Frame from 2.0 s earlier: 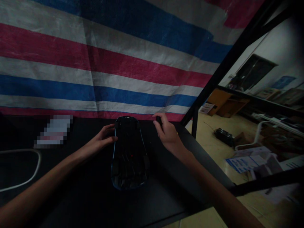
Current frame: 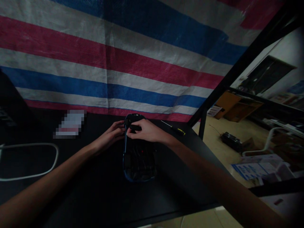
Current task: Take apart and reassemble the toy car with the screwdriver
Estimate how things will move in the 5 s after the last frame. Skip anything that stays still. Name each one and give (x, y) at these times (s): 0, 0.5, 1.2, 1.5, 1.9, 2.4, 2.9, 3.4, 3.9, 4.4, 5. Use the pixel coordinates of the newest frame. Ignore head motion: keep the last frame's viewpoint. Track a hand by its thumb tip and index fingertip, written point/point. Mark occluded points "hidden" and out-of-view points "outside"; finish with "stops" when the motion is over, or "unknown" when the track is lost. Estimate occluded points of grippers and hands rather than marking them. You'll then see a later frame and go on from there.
slim black screwdriver: (135, 128) (136, 114) (136, 117) (135, 120) (137, 117) (134, 121) (133, 121) (133, 122) (135, 121) (136, 121) (152, 121)
left hand: (124, 128)/(126, 122) (125, 131)/(127, 123) (127, 131)/(128, 124) (127, 132)/(128, 124) (128, 132)/(126, 122) (128, 133)/(128, 122) (129, 134)/(128, 123) (129, 133)/(128, 124) stops
right hand: (127, 137)/(129, 138) (131, 109)/(130, 115) (124, 120)/(126, 120) (126, 122)/(120, 121) (131, 116)/(128, 113) (124, 122)/(120, 120) (126, 123)/(122, 117) (125, 125)/(122, 121) (124, 122)/(123, 123) (125, 122)/(124, 122) (150, 108)/(148, 108)

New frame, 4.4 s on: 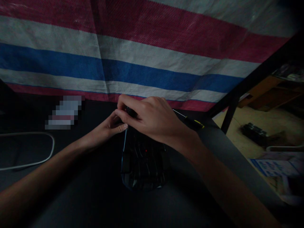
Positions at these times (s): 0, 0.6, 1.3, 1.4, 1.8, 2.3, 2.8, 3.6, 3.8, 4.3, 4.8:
slim black screwdriver: (130, 113) (161, 113) (166, 133) (167, 136) (167, 136) (167, 136) hidden hidden hidden hidden hidden
left hand: (130, 126)/(130, 117) (131, 124)/(130, 112) (121, 117)/(124, 106) (121, 124)/(124, 113) (125, 128)/(127, 118) (127, 130)/(127, 112) (127, 131)/(129, 113) (128, 132)/(129, 118) (128, 131)/(127, 120) (125, 130)/(126, 119) (124, 130)/(127, 118)
right hand: (119, 113)/(119, 112) (158, 92)/(156, 91) (164, 116)/(159, 119) (163, 117)/(159, 119) (162, 118)/(158, 119) (156, 119)/(158, 122) (156, 119)/(158, 122) (155, 121)/(158, 121) (155, 121)/(157, 122) (154, 121)/(155, 122) (154, 120)/(154, 121)

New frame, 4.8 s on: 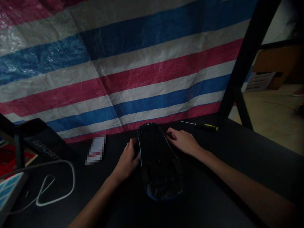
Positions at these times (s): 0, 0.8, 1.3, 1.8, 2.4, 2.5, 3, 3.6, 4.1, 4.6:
left hand: (142, 152)/(142, 141) (139, 143)/(140, 140) (138, 141)/(140, 140) (140, 142)/(141, 139) (140, 141)/(140, 138) (141, 142)/(141, 138) (141, 142)/(141, 138) (142, 143)/(141, 136) stops

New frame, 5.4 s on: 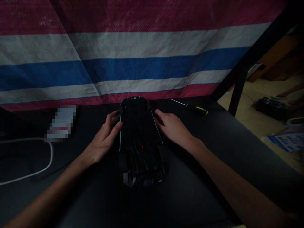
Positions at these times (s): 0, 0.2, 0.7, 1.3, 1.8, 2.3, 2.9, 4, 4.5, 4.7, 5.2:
slim black screwdriver: hidden (159, 117) (176, 103) (171, 103) (155, 103) (154, 101) (164, 103) (164, 106) stops
right hand: (153, 120)/(153, 121) (155, 117)/(153, 117) (179, 94)/(176, 96) (169, 101)/(164, 101) (146, 99)/(156, 108) (148, 104)/(143, 104) (158, 101)/(156, 102) (156, 109)/(154, 108) (158, 111)/(153, 109) (154, 110)/(158, 114) (161, 111)/(157, 108)

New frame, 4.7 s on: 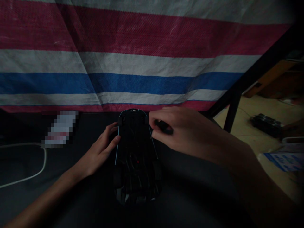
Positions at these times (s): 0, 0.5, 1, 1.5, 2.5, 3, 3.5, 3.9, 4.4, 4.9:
right hand: (152, 128)/(156, 132) (159, 131)/(155, 128) (160, 126)/(155, 125) (162, 127)/(153, 121) (154, 129)/(144, 122) (158, 129)/(147, 123) (160, 130)/(150, 125) (159, 132)/(153, 125) (159, 127)/(156, 123) (155, 123)/(152, 123)

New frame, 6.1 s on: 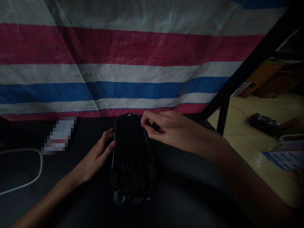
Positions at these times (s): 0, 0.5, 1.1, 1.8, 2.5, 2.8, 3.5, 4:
left hand: (116, 141)/(116, 128) (116, 141)/(116, 129) (116, 142)/(117, 128) (147, 148)/(143, 143) stops
right hand: (147, 129)/(144, 128) (151, 133)/(144, 126) (146, 122)/(146, 119) (149, 132)/(143, 127) (149, 129)/(143, 124) (147, 128)/(140, 124) (145, 125)/(143, 123) (146, 128)/(143, 127)

